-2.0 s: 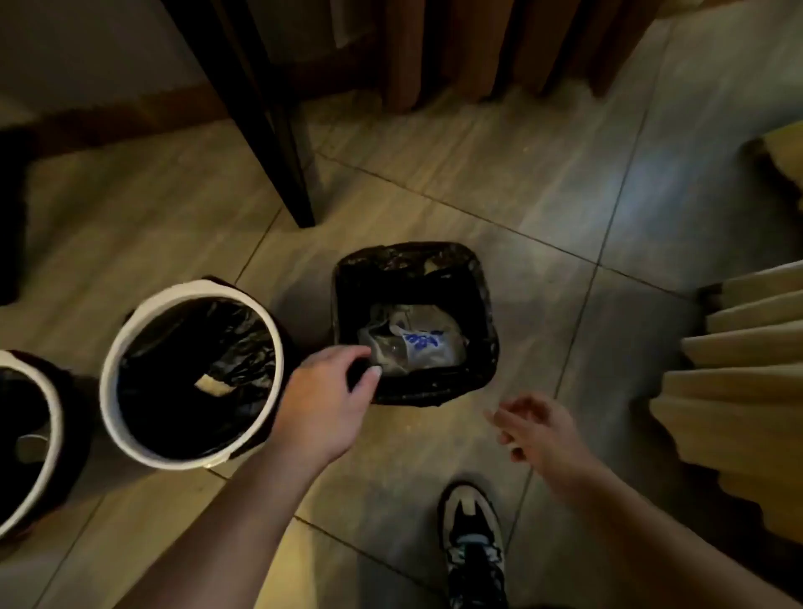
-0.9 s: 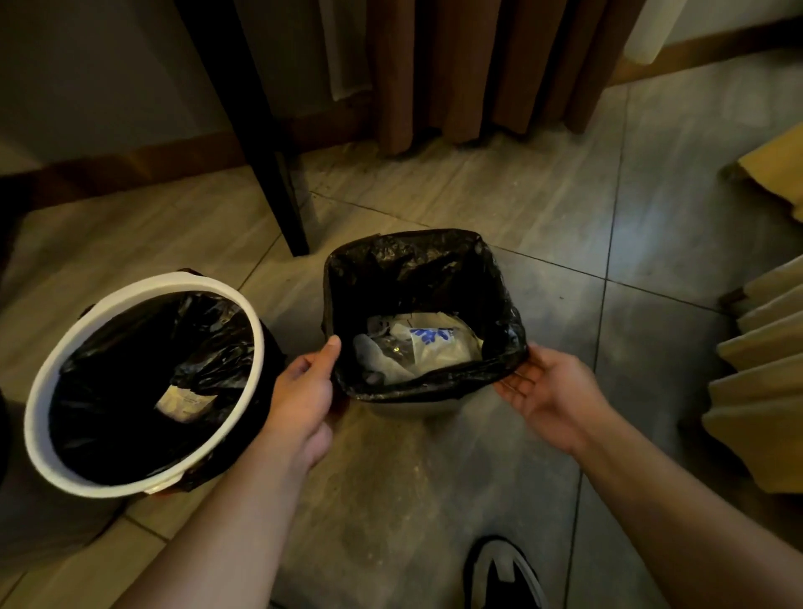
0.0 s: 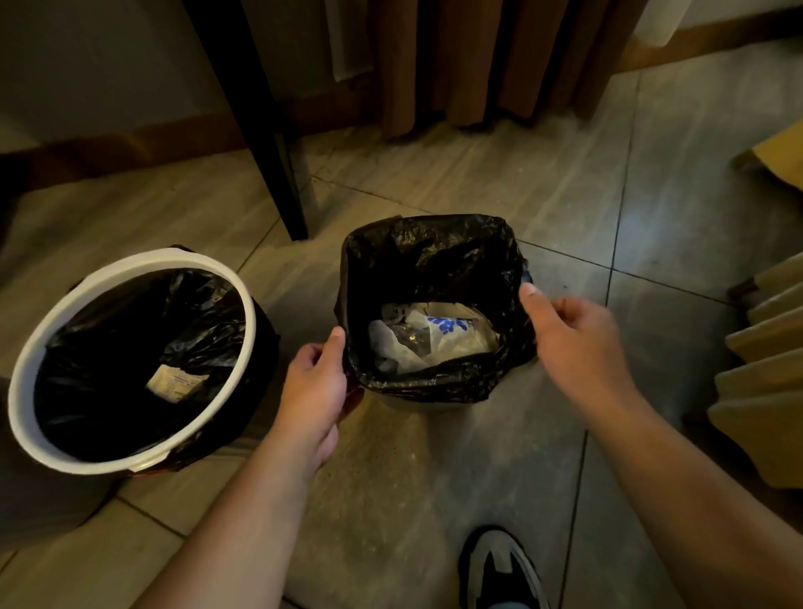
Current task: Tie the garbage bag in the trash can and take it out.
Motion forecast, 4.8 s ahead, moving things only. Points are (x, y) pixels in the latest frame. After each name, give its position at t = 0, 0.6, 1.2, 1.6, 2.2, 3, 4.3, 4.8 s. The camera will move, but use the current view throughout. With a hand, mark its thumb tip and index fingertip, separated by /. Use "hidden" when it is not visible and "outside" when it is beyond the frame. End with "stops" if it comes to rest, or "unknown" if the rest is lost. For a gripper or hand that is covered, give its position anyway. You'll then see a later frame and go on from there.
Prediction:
black garbage bag with red drawstring: (434, 308) (434, 300) (438, 293) (442, 296) (427, 295) (417, 306) (450, 313) (473, 337)
left hand: (338, 330)/(350, 345) (337, 350)/(336, 358) (351, 322)/(330, 314) (334, 307)/(343, 295) (293, 282)/(303, 239) (286, 284)/(290, 276) (309, 299)/(321, 280) (369, 185)/(446, 230)
right hand: (525, 290)/(529, 337) (522, 299)/(512, 306) (551, 257)/(557, 249) (503, 230)/(501, 218) (501, 158)/(507, 146) (472, 198)/(486, 211) (530, 199)/(562, 210) (482, 212)/(475, 183)

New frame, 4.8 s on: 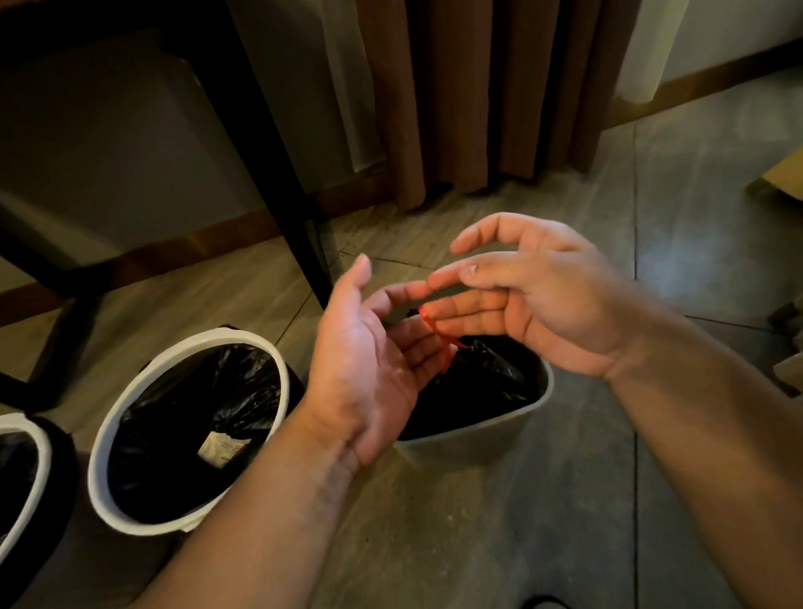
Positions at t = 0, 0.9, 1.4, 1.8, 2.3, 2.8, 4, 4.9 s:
black garbage bag with red drawstring: (474, 383) (446, 378) (431, 373) (447, 370) (442, 373) (440, 367) (447, 378) (445, 380)
left hand: (368, 265)/(437, 292) (328, 147)/(386, 176) (369, 267)/(403, 195) (321, 279)/(333, 214) (312, 292)/(315, 309) (246, 251)/(264, 236) (347, 311)/(355, 307) (386, 243)/(432, 273)
right hand: (460, 276)/(452, 254) (373, 335)/(373, 356) (393, 317)/(395, 282) (457, 256)/(453, 277) (498, 245)/(493, 261) (579, 220)/(581, 236) (553, 229)/(542, 231) (445, 289)/(442, 273)

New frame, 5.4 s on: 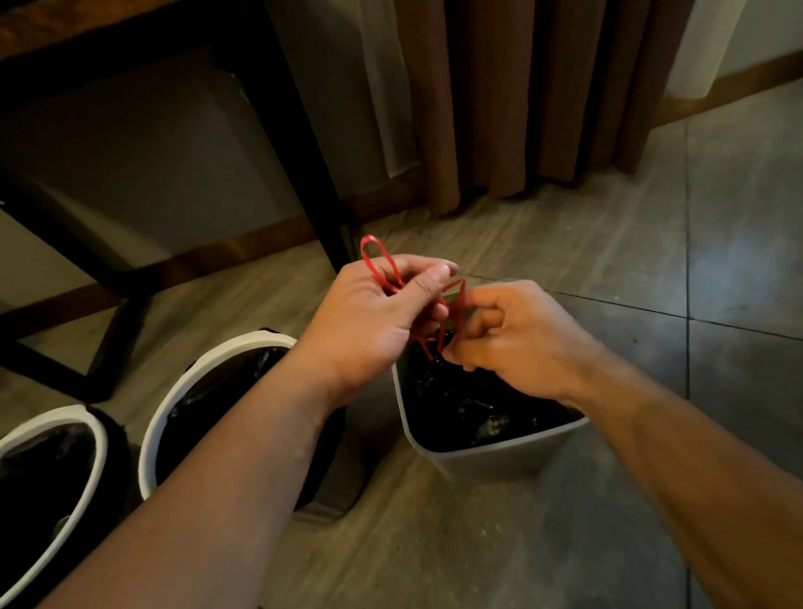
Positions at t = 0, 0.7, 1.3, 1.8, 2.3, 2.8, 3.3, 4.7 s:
black garbage bag with red drawstring: (483, 402) (475, 394) (480, 388) (480, 394) (481, 398) (480, 396) (499, 397) (478, 529)
gray square trash can: (489, 389) (489, 389) (489, 389) (489, 389) (489, 389) (489, 389) (489, 389) (464, 317)
left hand: (439, 272)/(456, 277) (421, 332)/(423, 312) (422, 318)/(422, 301) (364, 385)/(364, 375) (360, 378)/(364, 378) (339, 377)/(344, 377) (493, 402)/(461, 332) (405, 359)/(442, 349)
right hand: (444, 355)/(432, 319) (459, 315)/(450, 290) (501, 304)/(500, 274) (600, 320)/(592, 283) (549, 319)/(551, 326) (530, 355)/(554, 368) (491, 338)/(489, 345) (532, 346)/(531, 357)

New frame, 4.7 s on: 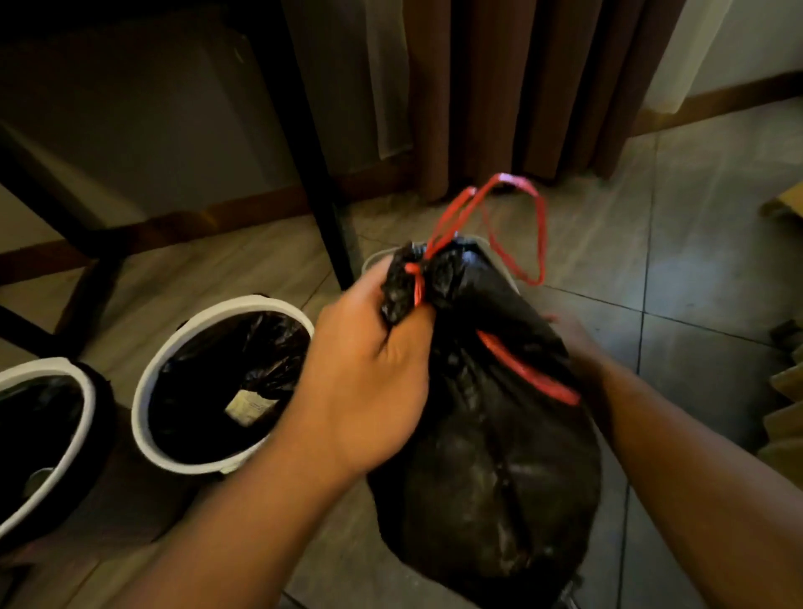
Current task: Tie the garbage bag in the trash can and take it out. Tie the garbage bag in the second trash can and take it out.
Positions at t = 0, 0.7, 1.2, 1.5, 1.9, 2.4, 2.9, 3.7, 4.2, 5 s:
black garbage bag with red drawstring: (487, 433) (524, 510) (518, 514) (396, 497) stops
gray square trash can: (452, 295) (441, 315) (454, 315) (445, 313) stops
white plastic trash can rim ring: (226, 385) (226, 385) (226, 385) (226, 385) (226, 385) (228, 389) (228, 385) (193, 383) (143, 267) (167, 226)
left hand: (425, 308)/(456, 301) (469, 417)/(481, 420) (494, 459)/(481, 461) (326, 408)/(329, 403) (158, 442)/(154, 437) (148, 440)/(153, 425) (137, 441)/(171, 450) (137, 438)/(146, 442) (152, 444)/(151, 426) (136, 412)/(123, 400)
right hand: (513, 322)/(511, 333) (510, 324)/(516, 326) (518, 318)/(530, 334) (483, 311)/(492, 304) (174, 477)/(195, 463) (221, 481)/(218, 464) (233, 472)/(222, 450) (209, 461)/(171, 428) (222, 238)/(209, 225) (280, 268)/(276, 261)

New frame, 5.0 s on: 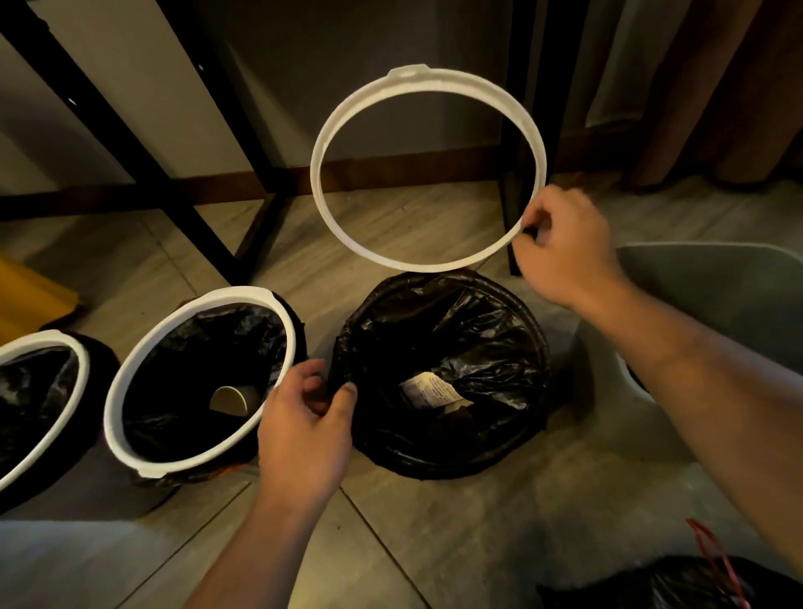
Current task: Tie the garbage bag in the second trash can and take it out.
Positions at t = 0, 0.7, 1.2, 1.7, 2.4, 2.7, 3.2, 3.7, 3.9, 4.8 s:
black garbage bag with red drawstring: (442, 374) (443, 377) (445, 375) (437, 371) (448, 400) (449, 415) (448, 414) (444, 414) (449, 410) (430, 413)
white plastic trash can rim ring: (428, 170) (430, 292) stops
left hand: (348, 373)/(334, 356) (340, 307)/(342, 299) (362, 298)/(386, 294) (336, 319)/(327, 309) (366, 435)/(324, 399) (363, 450)/(356, 433) (417, 490)/(411, 444) (435, 464)/(426, 433) (453, 466)/(418, 408) (336, 454)/(329, 440)
right hand: (520, 243)/(520, 234) (508, 276)/(503, 276) (498, 273)/(489, 256) (471, 292)/(471, 288) (554, 365)/(542, 354) (583, 404)/(550, 357) (468, 341)/(465, 335) (480, 348)/(479, 354) (480, 346)/(488, 343) (473, 352)/(468, 350)

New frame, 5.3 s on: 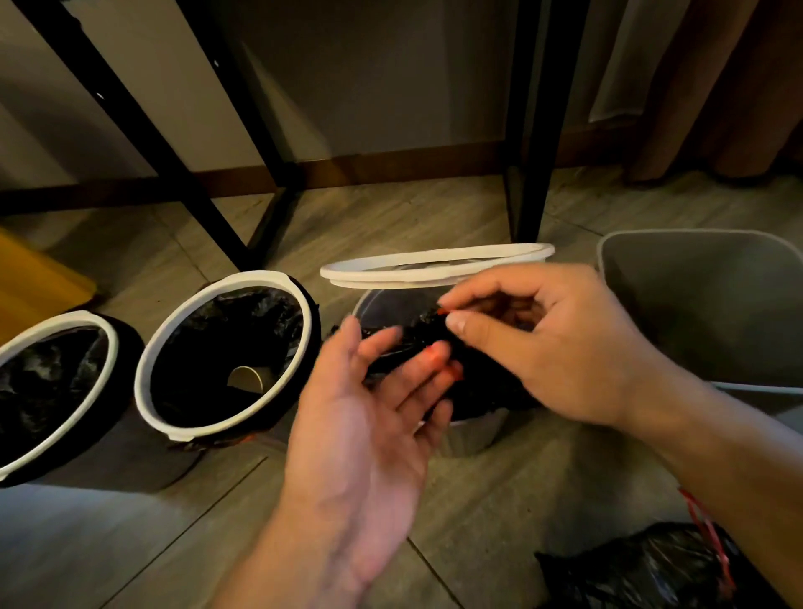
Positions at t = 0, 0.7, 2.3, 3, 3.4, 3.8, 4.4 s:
black garbage bag with red drawstring: (458, 367) (505, 379) (444, 365) (446, 371) (466, 367) (457, 363) (461, 371)
left hand: (363, 318)/(403, 326) (388, 304)/(439, 321) (392, 169)/(410, 192) (421, 304)/(410, 233) (451, 317)/(429, 251) (402, 414)/(364, 399) (305, 369)/(280, 433)
right hand: (457, 318)/(443, 304) (508, 331)/(479, 285) (400, 320)/(410, 343) (442, 352)/(432, 311) (481, 318)/(472, 291) (593, 234)/(584, 247) (575, 332)/(580, 359)

